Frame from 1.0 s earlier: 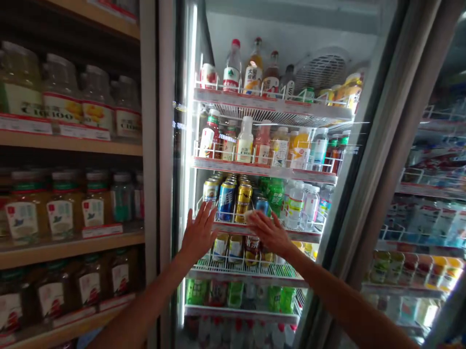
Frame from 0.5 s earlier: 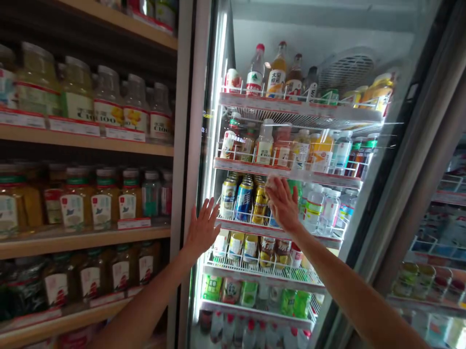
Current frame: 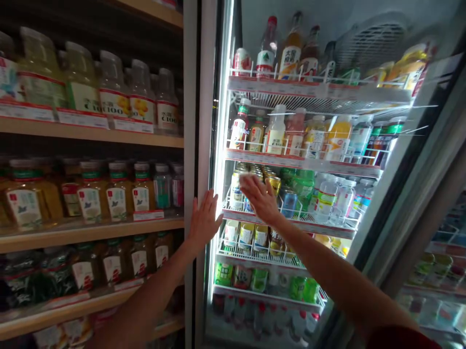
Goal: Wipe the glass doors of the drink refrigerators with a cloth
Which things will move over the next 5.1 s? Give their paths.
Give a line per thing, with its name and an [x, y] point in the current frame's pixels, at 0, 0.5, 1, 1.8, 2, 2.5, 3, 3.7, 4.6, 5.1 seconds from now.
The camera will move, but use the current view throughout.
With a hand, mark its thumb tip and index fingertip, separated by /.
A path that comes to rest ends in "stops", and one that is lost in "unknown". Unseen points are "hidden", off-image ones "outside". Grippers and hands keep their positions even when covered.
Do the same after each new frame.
small white cloth: [246, 181] [219, 209] [239, 197] [356, 186] [351, 209] [393, 196] [350, 199] [398, 175] [315, 159] [301, 154]
left hand: [220, 214]/[218, 196] [207, 216]/[206, 197] [210, 216]/[208, 195] [287, 212]/[286, 192] [287, 210]/[288, 191] [287, 211]/[288, 191] [286, 213]/[284, 192] [269, 206]/[262, 185] [266, 186]/[259, 165] [286, 179]/[288, 158]
right hand: [249, 201]/[240, 191] [229, 211]/[215, 205] [248, 213]/[237, 205] [341, 206]/[344, 193] [356, 214]/[362, 202] [360, 209]/[371, 196] [337, 213]/[342, 198] [356, 189]/[363, 171] [320, 175]/[316, 159] [298, 171]/[310, 149]

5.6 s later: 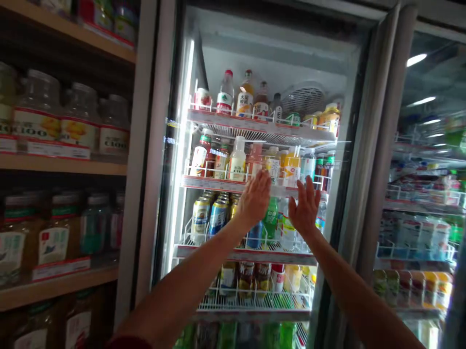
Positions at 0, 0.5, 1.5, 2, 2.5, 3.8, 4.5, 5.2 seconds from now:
small white cloth: [265, 177] [270, 171] [247, 142] [235, 127] [277, 154] [208, 174] [237, 231] [278, 192]
left hand: [268, 198]/[274, 182] [256, 182]/[265, 166] [227, 137]/[228, 118] [243, 148]/[250, 127] [263, 159]/[271, 143] [217, 199]/[224, 185] [221, 230]/[240, 228] [264, 198]/[280, 189]
right hand: [292, 199]/[300, 182] [293, 195]/[299, 178] [298, 180]/[306, 164] [299, 181]/[306, 165] [299, 181]/[306, 165] [302, 181]/[306, 166] [302, 182]/[306, 166] [317, 190]/[322, 172]

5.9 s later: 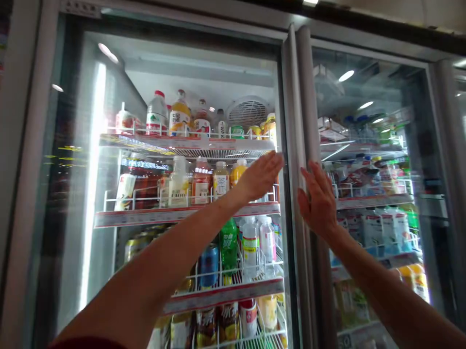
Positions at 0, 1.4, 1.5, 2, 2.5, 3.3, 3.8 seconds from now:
small white cloth: hidden hidden hidden [202, 260] [163, 261] [93, 263] [133, 246]
left hand: [266, 170]/[276, 157] [229, 257]/[246, 242] [222, 257]/[240, 243] [184, 275]/[201, 261] [130, 273]/[134, 255] [92, 291]/[86, 277] [119, 265]/[124, 249]
right hand: [300, 190]/[301, 167] [267, 247]/[262, 227] [261, 249]/[257, 228] [234, 250]/[226, 232] [233, 254]/[225, 237] stops

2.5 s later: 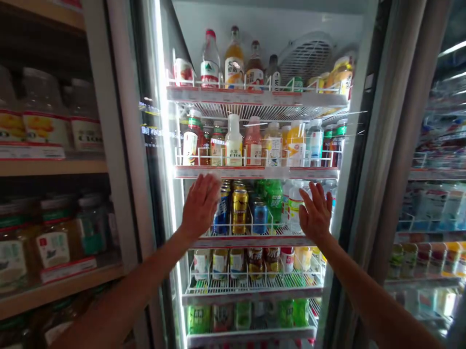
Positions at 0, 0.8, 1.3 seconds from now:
small white cloth: [248, 204] [196, 199] [224, 190]
left hand: [222, 209]/[231, 195] [197, 219]/[199, 206] [213, 203]/[221, 190]

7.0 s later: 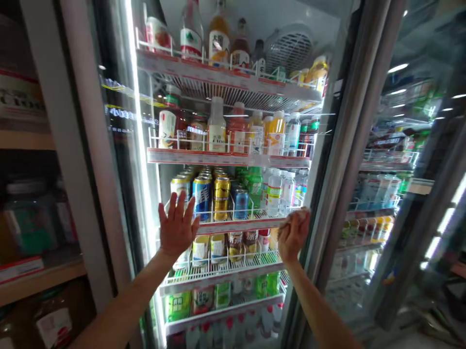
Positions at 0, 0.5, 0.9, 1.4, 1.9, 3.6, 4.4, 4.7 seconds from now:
small white cloth: [300, 215] [298, 205] [297, 197] [225, 213] [188, 213] hidden [288, 80] [203, 79]
left hand: [199, 218]/[195, 200] [200, 218]/[195, 200] [197, 218]/[195, 200] [180, 223]/[174, 205] [149, 236]/[139, 213] unknown

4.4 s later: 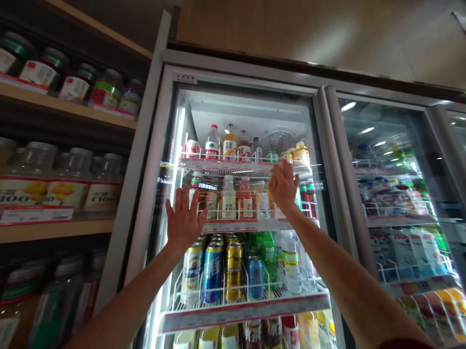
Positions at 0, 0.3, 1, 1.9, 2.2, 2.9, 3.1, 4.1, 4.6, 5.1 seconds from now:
small white cloth: [278, 169] [221, 176] [162, 210] [284, 187] [276, 217] [322, 194] [299, 234] [211, 219] [213, 292] [279, 236]
left hand: [206, 209]/[199, 189] [190, 210]/[184, 191] [148, 213]/[138, 194] [228, 223]/[225, 202] [228, 223]/[224, 202] [224, 231]/[222, 209] [216, 244]/[214, 223] [176, 272]/[173, 249] [189, 295]/[189, 269] [216, 295]/[215, 271]
right hand: [269, 179]/[266, 167] [227, 188]/[216, 176] [183, 215]/[167, 207] [276, 211]/[269, 201] [285, 225]/[277, 214] [314, 214]/[314, 199] [299, 234]/[293, 219] [217, 242]/[205, 229] [225, 297]/[210, 290] [278, 260]/[272, 245]

